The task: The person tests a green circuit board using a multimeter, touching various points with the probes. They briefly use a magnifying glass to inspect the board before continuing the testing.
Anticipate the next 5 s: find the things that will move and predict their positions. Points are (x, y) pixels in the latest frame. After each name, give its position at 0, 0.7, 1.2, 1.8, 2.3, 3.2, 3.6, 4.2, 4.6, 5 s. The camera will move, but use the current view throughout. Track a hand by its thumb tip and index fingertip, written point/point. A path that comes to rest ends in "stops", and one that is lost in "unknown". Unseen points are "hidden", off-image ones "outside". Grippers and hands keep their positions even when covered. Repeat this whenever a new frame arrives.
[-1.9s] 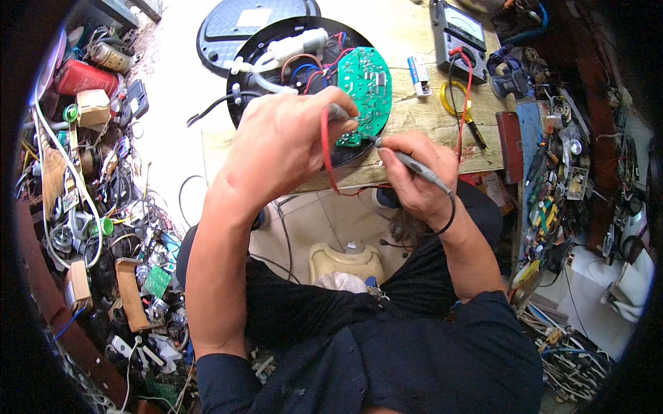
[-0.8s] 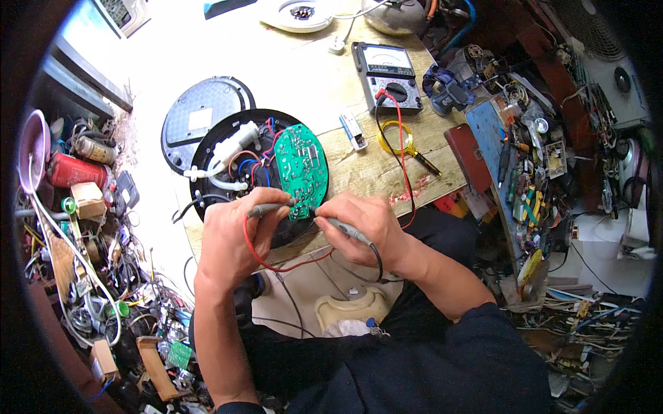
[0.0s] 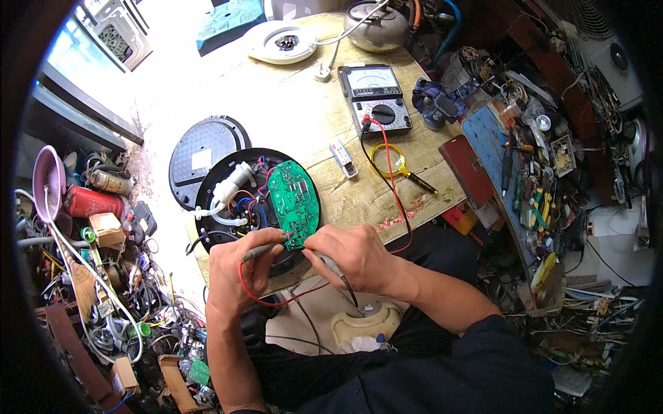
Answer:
grey multimeter probe with red lead: (261, 249) (268, 250) (264, 252) (259, 253) (261, 252) (281, 234) (282, 234) (283, 234) (283, 235) (274, 245)
grey multimeter probe with black lead: (327, 261) (333, 261) (328, 262) (322, 263) (325, 265) (338, 258) (337, 269) (337, 269) (320, 280) (289, 287)
right hand: (308, 254)/(311, 247) (314, 253)/(312, 246) (313, 253)/(310, 245) (308, 256)/(309, 247) (311, 256)/(309, 247) (321, 254)/(315, 244) (316, 258)/(309, 248) (316, 258)/(308, 248) (313, 267)/(305, 256) (295, 268)/(300, 265)

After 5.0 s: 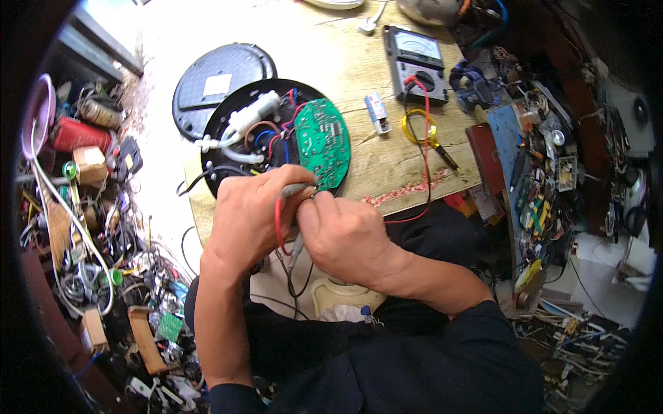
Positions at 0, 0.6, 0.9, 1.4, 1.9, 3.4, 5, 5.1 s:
grey multimeter probe with red lead: (294, 189) (285, 191) (283, 192) (283, 192) (287, 190) (301, 185) (307, 169) (307, 170)
grey multimeter probe with black lead: (299, 241) (294, 239) (294, 240) (294, 241) (302, 244) (319, 242) (342, 235) (342, 235)
left hand: (309, 195)/(308, 182) (304, 193)/(305, 181) (302, 194)/(303, 180) (304, 194)/(303, 179) (306, 194)/(305, 180) (308, 192)/(308, 180) (313, 180)/(306, 172) (313, 180)/(306, 172)
right hand: (310, 221)/(316, 218) (306, 219)/(312, 218) (306, 219)/(313, 217) (305, 221)/(313, 218) (312, 221)/(318, 219) (324, 225)/(327, 223) (331, 216)/(326, 202) (332, 216)/(327, 202)

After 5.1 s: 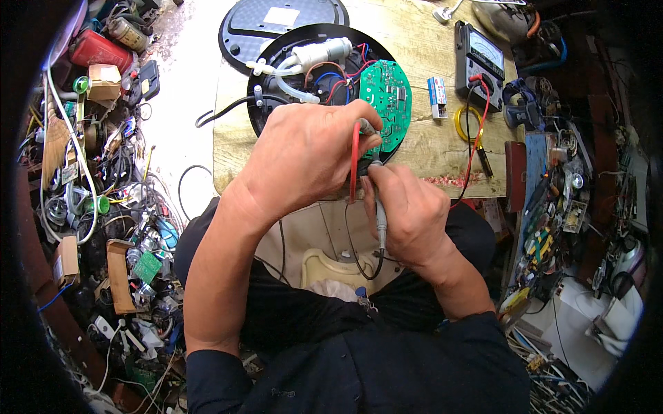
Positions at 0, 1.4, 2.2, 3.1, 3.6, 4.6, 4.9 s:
grey multimeter probe with red lead: (366, 127) (334, 139) (338, 144) (340, 144) stops
grey multimeter probe with black lead: (379, 207) (439, 188) (438, 184) (433, 182) stops
left hand: (370, 140)/(365, 129) (355, 150)/(353, 136) (348, 153)/(354, 138) stops
right hand: (371, 184)/(374, 168) (409, 174)/(418, 162) (409, 169)/(416, 158) (403, 168)/(409, 156) stops

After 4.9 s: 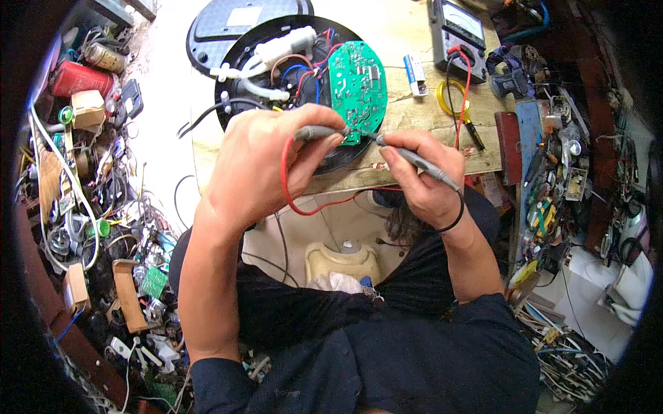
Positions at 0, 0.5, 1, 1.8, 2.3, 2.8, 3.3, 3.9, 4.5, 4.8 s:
grey multimeter probe with red lead: (317, 132) (309, 134) (309, 135) (313, 125) (326, 105) (332, 105) (340, 108) (354, 109) stops
grey multimeter probe with black lead: (417, 161) (411, 165) (406, 167) (403, 172) (402, 186) (397, 188) (389, 194) (376, 197) stops
left hand: (325, 140)/(332, 127) (324, 140)/(332, 129) (328, 140)/(333, 127) (323, 134)/(327, 122) (338, 122)/(339, 113) (348, 120)/(346, 109) (351, 124)/(343, 113) stops
right hand: (383, 154)/(386, 141) (380, 156)/(384, 143) (376, 158)/(381, 144) (378, 161)/(382, 146) (374, 169)/(381, 157) (371, 172)/(376, 161) (366, 173)/(370, 160) (361, 179)/(363, 159) stops

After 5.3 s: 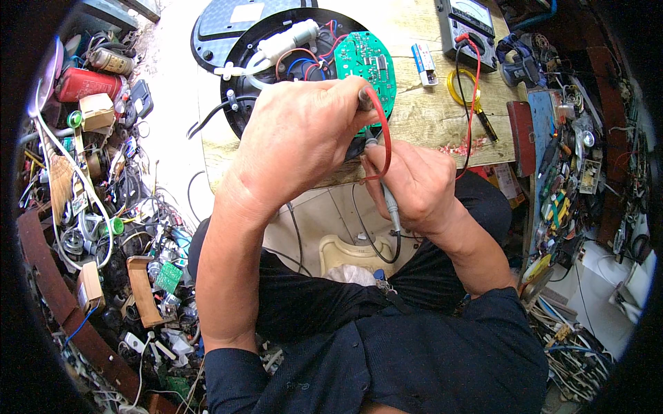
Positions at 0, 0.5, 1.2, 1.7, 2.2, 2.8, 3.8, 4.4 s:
grey multimeter probe with red lead: (365, 99) (367, 101) (366, 103) hidden hidden (368, 103) (360, 115) (365, 109)
grey multimeter probe with black lead: (386, 190) (383, 190) (389, 190) (381, 190) (383, 190) (381, 190) (356, 202) (339, 196)
right hand: (370, 171)/(371, 153) (368, 169)/(372, 156) (368, 168)/(376, 158) (366, 167)/(371, 159) (366, 168)/(372, 157) (364, 167)/(375, 164) (360, 169)/(368, 171) (349, 174)/(354, 170)

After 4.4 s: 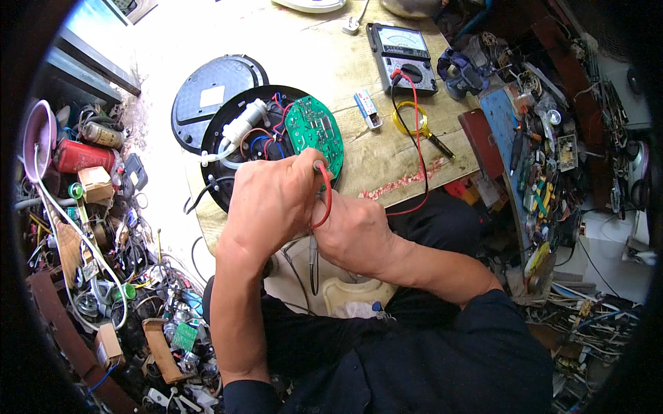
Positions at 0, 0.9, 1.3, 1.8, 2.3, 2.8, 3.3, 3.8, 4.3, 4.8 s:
grey multimeter probe with red lead: (318, 167) (290, 166) (278, 164) (285, 163) (284, 163) (286, 163) (286, 163) (284, 170) (290, 167) (295, 166)
grey multimeter probe with black lead: (314, 243) (351, 230) (362, 218) (361, 216) (360, 216) (360, 216) (361, 214) (368, 202) (370, 203) (373, 201)
left hand: (320, 180)/(312, 173) (302, 174)/(302, 165) (290, 172)/(291, 164) (298, 172)/(297, 165) (297, 172)/(296, 165) (296, 172)/(297, 166) (296, 173)/(298, 165) (304, 177)/(297, 168) stops
right hand: (318, 223)/(322, 219) (335, 216)/(333, 202) (343, 204)/(342, 191) (339, 202)/(340, 190) (340, 203)/(339, 189) (340, 203)/(340, 191) (341, 202)/(341, 189) (344, 199)/(346, 186) stops

